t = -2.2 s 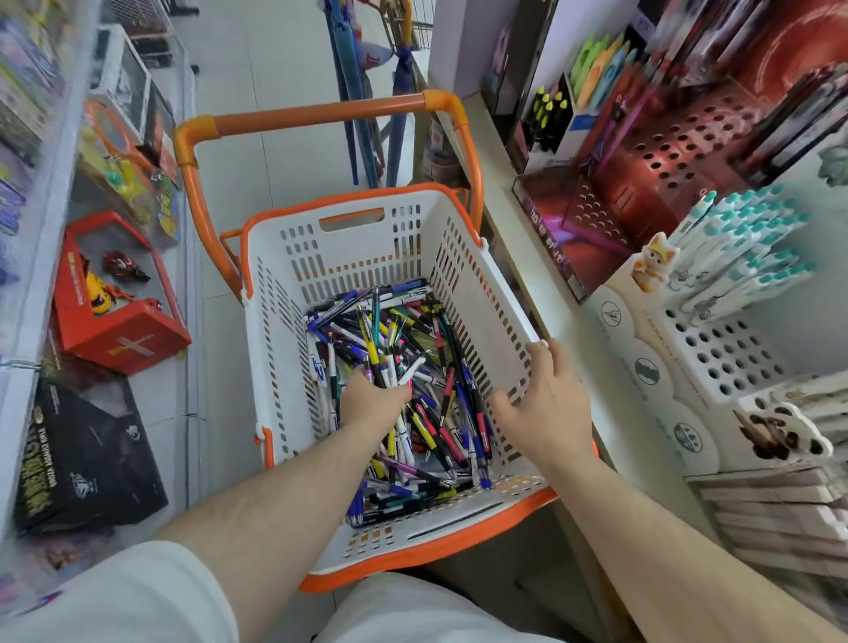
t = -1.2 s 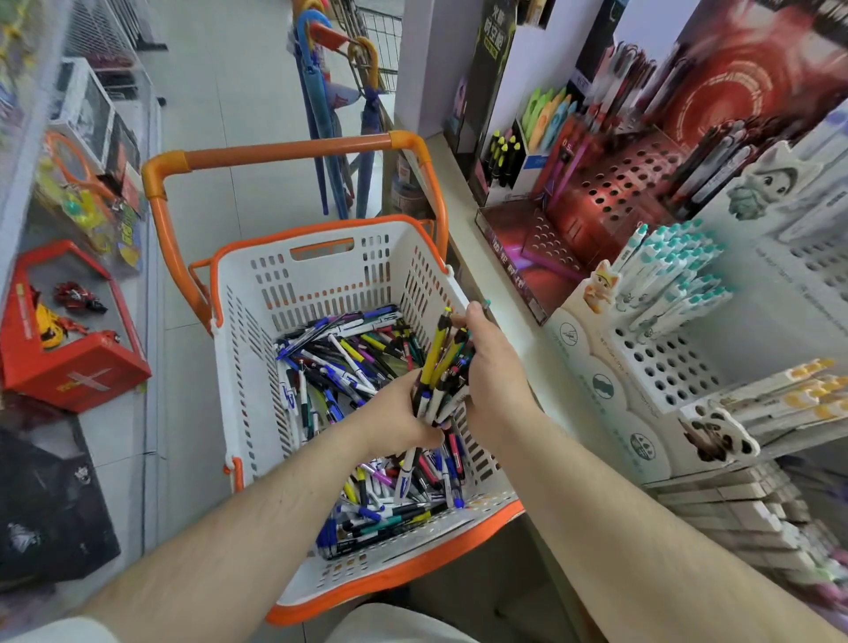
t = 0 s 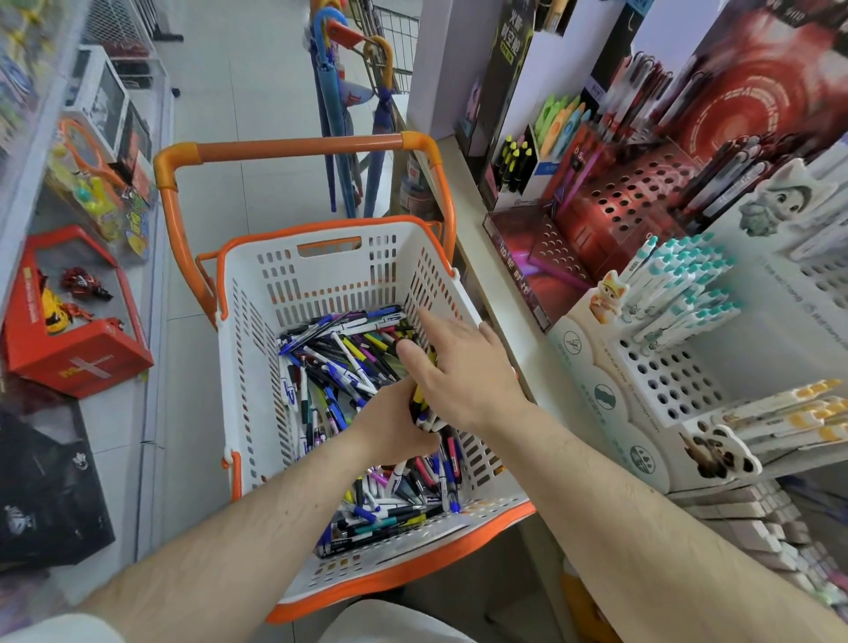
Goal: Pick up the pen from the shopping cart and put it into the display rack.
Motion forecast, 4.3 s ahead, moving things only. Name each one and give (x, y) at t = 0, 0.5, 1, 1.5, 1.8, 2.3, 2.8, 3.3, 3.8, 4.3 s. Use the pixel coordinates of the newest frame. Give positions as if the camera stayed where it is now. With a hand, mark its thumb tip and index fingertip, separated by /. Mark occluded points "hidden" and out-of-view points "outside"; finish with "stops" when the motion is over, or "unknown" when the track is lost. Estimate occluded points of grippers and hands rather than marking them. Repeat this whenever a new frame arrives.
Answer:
bunch of assorted pens: (424, 395) (398, 369) (417, 337) (431, 343) (431, 348) (514, 359) (731, 449) outside outside outside
blue pen with black grip: hidden hidden hidden (460, 322) (459, 335) (566, 389) outside outside outside outside
left hand: (434, 436)/(433, 413) (426, 376)/(415, 356) (446, 339)/(445, 329) (469, 360)/(476, 338) (462, 376)/(474, 364) (549, 386)/(554, 385) (787, 505)/(778, 479) outside outside outside
right hand: (403, 337)/(414, 310) (482, 323)/(487, 317) (466, 360)/(414, 378) (465, 348)/(435, 342) (481, 334)/(471, 342) (595, 351)/(578, 373) outside outside outside unknown

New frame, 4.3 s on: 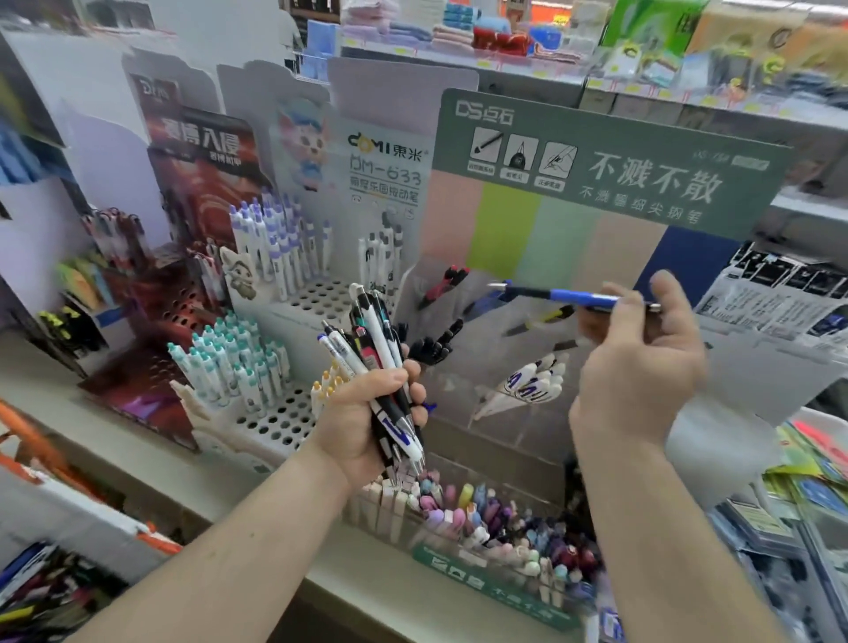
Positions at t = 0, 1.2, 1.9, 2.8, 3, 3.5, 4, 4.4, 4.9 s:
bunch of assorted pens: (378, 378) (396, 403) (385, 408) (463, 378) (465, 386) (463, 386) (487, 412) (476, 415) (462, 403)
blue pen with black grip: (570, 297) (463, 312) (477, 292) stops
white pen with black grip: (378, 334) (421, 370) (494, 380) (559, 377) (720, 314) (596, 334) (605, 336) (614, 337) (614, 337)
teal pen with black grip: hidden hidden (400, 362) (470, 342) (476, 348) (473, 346) (514, 387) (519, 414) (564, 382)
pink pen with black grip: hidden (405, 381) (388, 382) (457, 348) (469, 359) (463, 359) (500, 389) (493, 390) (481, 372)
yellow pen with black grip: hidden hidden hidden hidden hidden hidden hidden (478, 382) (456, 364)
left hand: (412, 384)/(415, 359) (438, 426)/(426, 402) (430, 409)/(425, 391) (503, 378)/(495, 342) (509, 387)/(502, 353) (505, 386)/(498, 356) (528, 433)/(522, 418) (525, 420)/(528, 406) (500, 393)/(502, 376)
right hand: (629, 296)/(652, 279) (468, 293)/(456, 294) (533, 348)/(545, 332) (610, 387)/(609, 386) (809, 311)/(845, 314) (627, 304)/(630, 292) (551, 331)/(551, 331) (521, 376)/(531, 367) (630, 362)/(622, 347)

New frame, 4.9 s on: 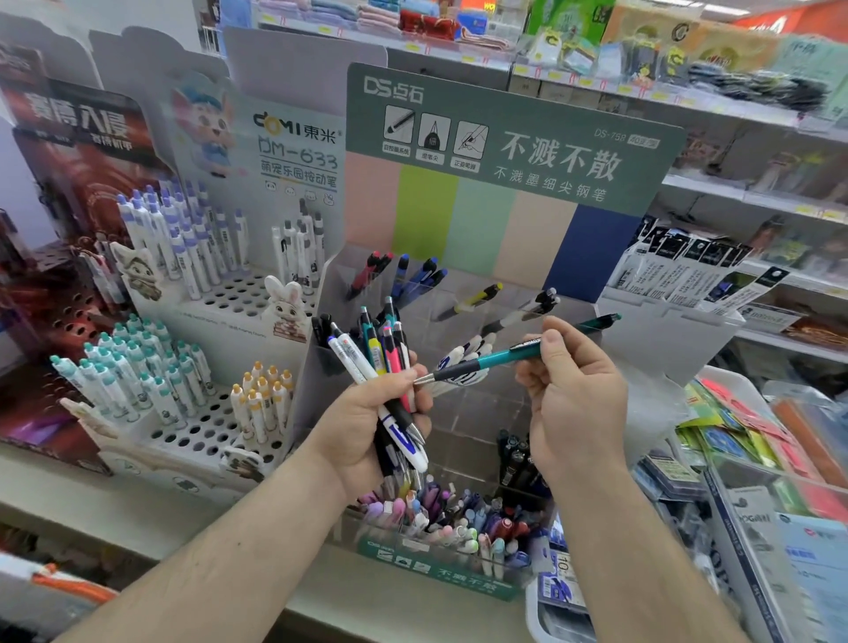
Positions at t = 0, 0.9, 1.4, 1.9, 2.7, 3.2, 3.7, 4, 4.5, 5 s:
bunch of assorted pens: (384, 391) (434, 386) (427, 387) (436, 402) (443, 419) (404, 404) (400, 401) (388, 388) (375, 374) (370, 377)
teal pen with black grip: (488, 361) (535, 377) (613, 304) (574, 320) stops
white pen with black grip: hidden hidden hidden (464, 371) (482, 389) (495, 407) (507, 398) (489, 396) (529, 321) (520, 291)
pink pen with black grip: (401, 358) (441, 356) (438, 357) (453, 374) (468, 393) (419, 378) (417, 375) (404, 362) (382, 343) (386, 353)
yellow pen with black grip: (375, 351) (424, 341) (421, 348) (436, 364) (456, 382) (406, 371) (401, 365) (386, 355) (366, 337) (371, 345)
left hand: (421, 377)/(424, 360) (475, 385)/(475, 347) (469, 388)/(475, 359) (478, 413)/(493, 393) (485, 441)/(499, 415) (440, 412)/(453, 407) (445, 402)/(446, 384) (449, 388)/(436, 371) (423, 368)/(410, 338) (415, 380)/(413, 353)
right hand: (545, 336)/(536, 321) (567, 389)/(567, 373) (660, 301)/(660, 281) (612, 306)/(610, 285) (483, 350)/(489, 345) (543, 353)/(538, 348) (554, 368)/(550, 384) (536, 370)/(538, 388) (582, 325)/(592, 314) (549, 270)/(552, 251)

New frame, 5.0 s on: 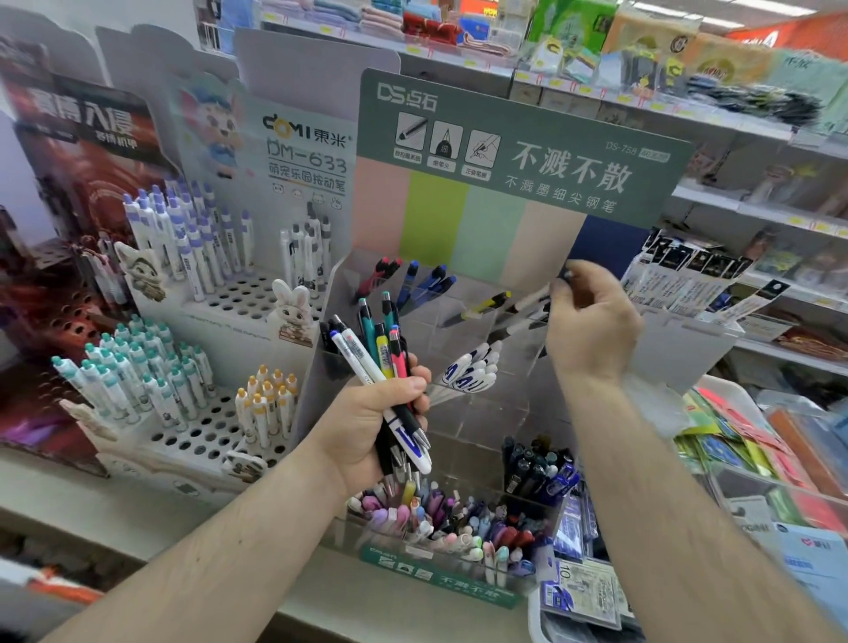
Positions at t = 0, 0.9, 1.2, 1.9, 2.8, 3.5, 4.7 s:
bunch of assorted pens: (383, 384) (404, 409) (388, 410) (327, 391) (254, 364) (300, 384) (335, 371)
pink pen with black grip: (399, 361) (443, 385) (449, 406) (434, 380) (367, 247) (370, 273) (370, 273)
blue pen with black grip: hidden (427, 382) (413, 376) (338, 353) (269, 332) (327, 356) (480, 307)
teal pen with black grip: hidden (420, 352) (392, 351) (314, 330) (232, 300) (307, 318) (325, 322)
yellow pen with black grip: (384, 353) (411, 378) (389, 374) (321, 357) (247, 329) (310, 349) (328, 340)
left hand: (428, 389)/(426, 361) (450, 412)/(453, 398) (442, 400)/(449, 401) (374, 379)/(379, 379) (301, 350)/(304, 344) (347, 389)/(345, 378) (367, 336)/(387, 348)
right hand: (559, 280)/(563, 261) (427, 381)/(441, 401) (450, 362)/(465, 391) (477, 358)/(488, 363) (379, 226)/(387, 215) (307, 342)/(326, 354) (541, 304)/(555, 303)

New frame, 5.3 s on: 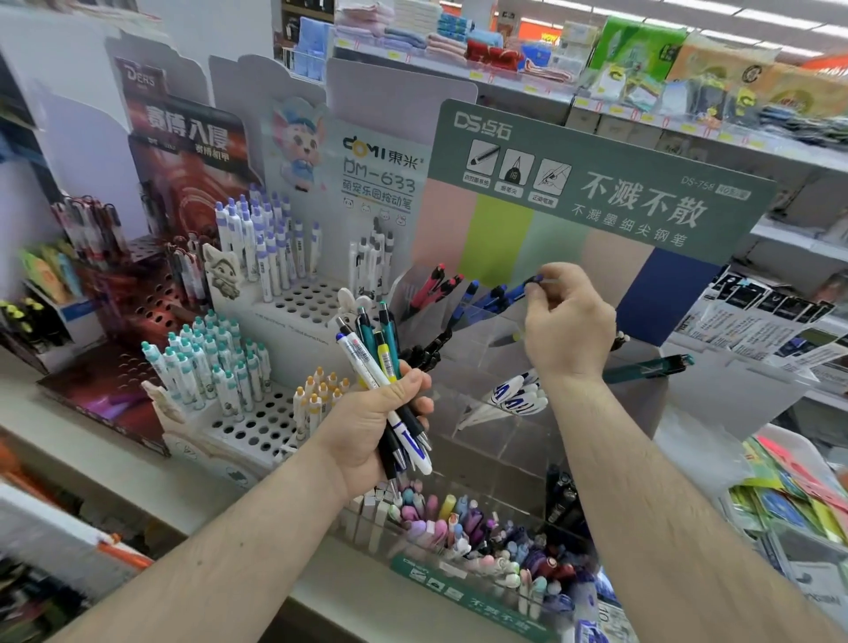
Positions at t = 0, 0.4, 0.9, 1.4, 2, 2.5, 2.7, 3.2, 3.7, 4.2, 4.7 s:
bunch of assorted pens: (384, 388) (395, 403) (419, 431) (456, 420) (510, 427) (501, 431) (507, 435) (483, 439) (436, 430) (414, 411) (399, 404)
blue pen with black grip: (507, 298) (475, 294) stops
teal pen with black grip: (390, 341) (410, 349) (462, 392) (543, 391) (744, 355) (637, 362) stops
yellow pen with black grip: (384, 358) (401, 371) (439, 398) (469, 391) (520, 400) (514, 403) (525, 411) (529, 438) (529, 401) (519, 375) (546, 322)
clear pen with blue cap: hidden hidden hidden hidden hidden (507, 392) (519, 400) (498, 410) (452, 392) (424, 372) (412, 370)
left hand: (422, 378)/(415, 370) (440, 399)/(432, 383) (463, 429)/(472, 417) (500, 401)/(501, 397) (563, 410)/(549, 401) (543, 417)/(542, 409) (556, 437)/(554, 425) (530, 437)/(534, 436) (474, 406)/(483, 413) (458, 392)/(458, 384) (448, 392)/(443, 385)
right hand: (534, 283)/(535, 272) (537, 309)/(526, 282) (467, 357)/(470, 352) (586, 372)/(601, 368) (827, 361)/outside (674, 348)/(676, 333) (671, 349)/(666, 336) (541, 399)/(534, 414) (580, 371)/(567, 377) (570, 372)/(571, 361) (582, 310)/(586, 299)

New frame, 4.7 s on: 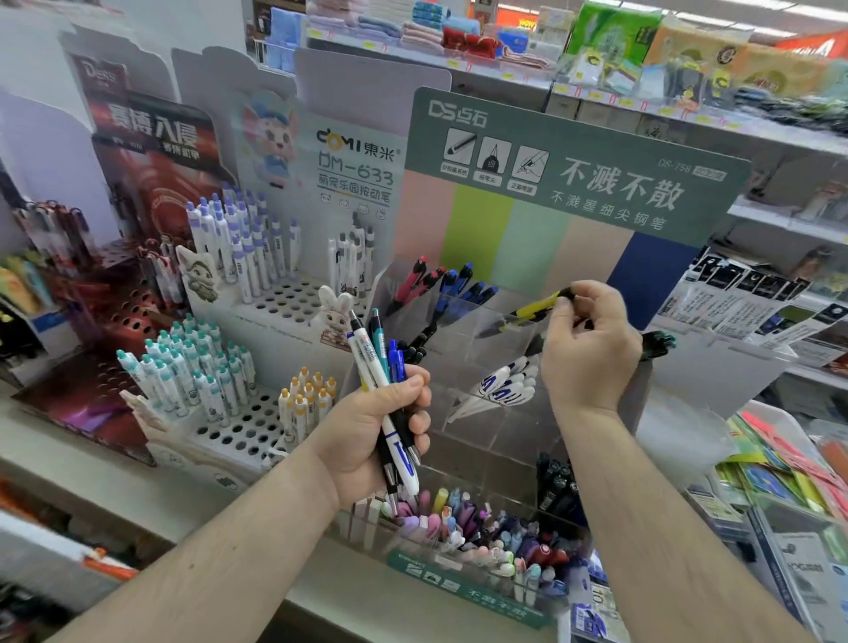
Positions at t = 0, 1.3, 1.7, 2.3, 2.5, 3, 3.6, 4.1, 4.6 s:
bunch of assorted pens: (384, 402) (370, 403) (346, 415) (269, 427) (261, 435) (283, 443) (296, 447) (315, 454) (341, 472)
clear pen with blue cap: (396, 367) (485, 383) (446, 390) (382, 403) (373, 425) (374, 422) (372, 426) (372, 432) hidden
white pen with black grip: hidden hidden (349, 367) (268, 378) (262, 385) (290, 394) (306, 399) (334, 406) (375, 427)
left hand: (433, 387)/(429, 380) (404, 381)/(421, 388) (402, 387)/(407, 388) (310, 403)/(322, 394) (301, 409)/(314, 400) (324, 421)/(335, 411) (335, 428)/(346, 418) (357, 438)/(374, 431) (392, 454)/(386, 470)
right hand: (566, 298)/(570, 287) (524, 349)/(513, 359) (496, 374)/(499, 378) (407, 390)/(409, 391) (382, 403)/(380, 398) (376, 401)/(372, 409) (384, 394)/(383, 399) (369, 387)/(361, 385) (379, 403)/(384, 387)

